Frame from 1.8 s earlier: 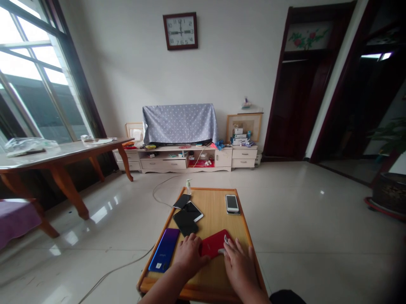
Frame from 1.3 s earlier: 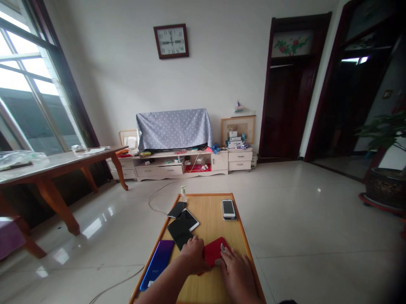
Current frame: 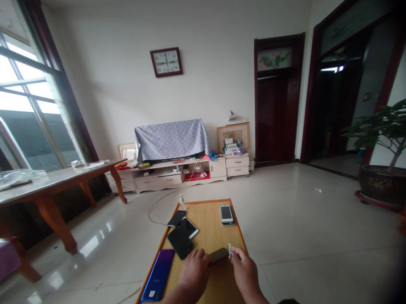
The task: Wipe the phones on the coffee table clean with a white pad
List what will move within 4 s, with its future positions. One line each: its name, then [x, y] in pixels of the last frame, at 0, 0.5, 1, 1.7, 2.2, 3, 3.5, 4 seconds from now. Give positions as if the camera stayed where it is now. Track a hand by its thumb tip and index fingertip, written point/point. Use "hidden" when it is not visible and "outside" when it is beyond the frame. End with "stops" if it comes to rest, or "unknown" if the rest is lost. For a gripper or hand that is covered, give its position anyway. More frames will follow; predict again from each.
red phone with black screen: [216, 256] [214, 264] [205, 274] [198, 296] [191, 294] stops
small white cleaning pad: [230, 251] [228, 255] [225, 264] [218, 280] [202, 280] [211, 281] [209, 281] [205, 280]
left hand: [208, 269]/[210, 267] [211, 283]/[212, 281] [199, 294]/[193, 266] outside/[186, 284] outside/[185, 289] outside/[188, 290] outside/[188, 291] outside/[185, 286]
right hand: [234, 251]/[230, 248] [232, 255]/[229, 252] [229, 267]/[226, 258] [220, 275]/[219, 274] [202, 290]/[200, 282] [204, 291]/[204, 283] [201, 290]/[201, 284] [198, 288]/[198, 284]

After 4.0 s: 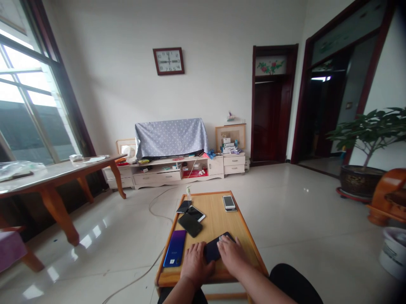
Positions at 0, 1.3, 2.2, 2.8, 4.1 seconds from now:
small white cleaning pad: [223, 239] [224, 237] [223, 243] [229, 240] [213, 243]
right hand: [219, 243]/[216, 244] [218, 242]/[216, 240] [223, 249]/[219, 247] [227, 245]/[224, 245] [211, 246]/[208, 245]

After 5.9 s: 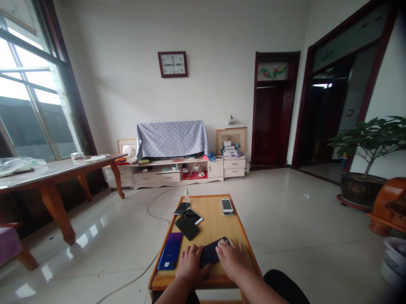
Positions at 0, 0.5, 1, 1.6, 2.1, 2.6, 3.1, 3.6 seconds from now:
small white cleaning pad: [222, 242] [223, 247] [225, 249] [221, 242] [215, 244] [202, 252] [196, 256] [196, 256]
left hand: [209, 267]/[204, 248] [208, 267]/[204, 248] [208, 267]/[204, 248] [206, 269]/[202, 249] [204, 271]/[201, 250] [202, 268]/[199, 253] [200, 273]/[193, 247] [200, 274]/[194, 248]
right hand: [219, 248]/[217, 245] [222, 254]/[220, 248] [223, 257]/[221, 250] [218, 250]/[216, 245] [212, 251]/[209, 248] [200, 260]/[198, 254] [195, 265]/[190, 259] [197, 262]/[191, 259]

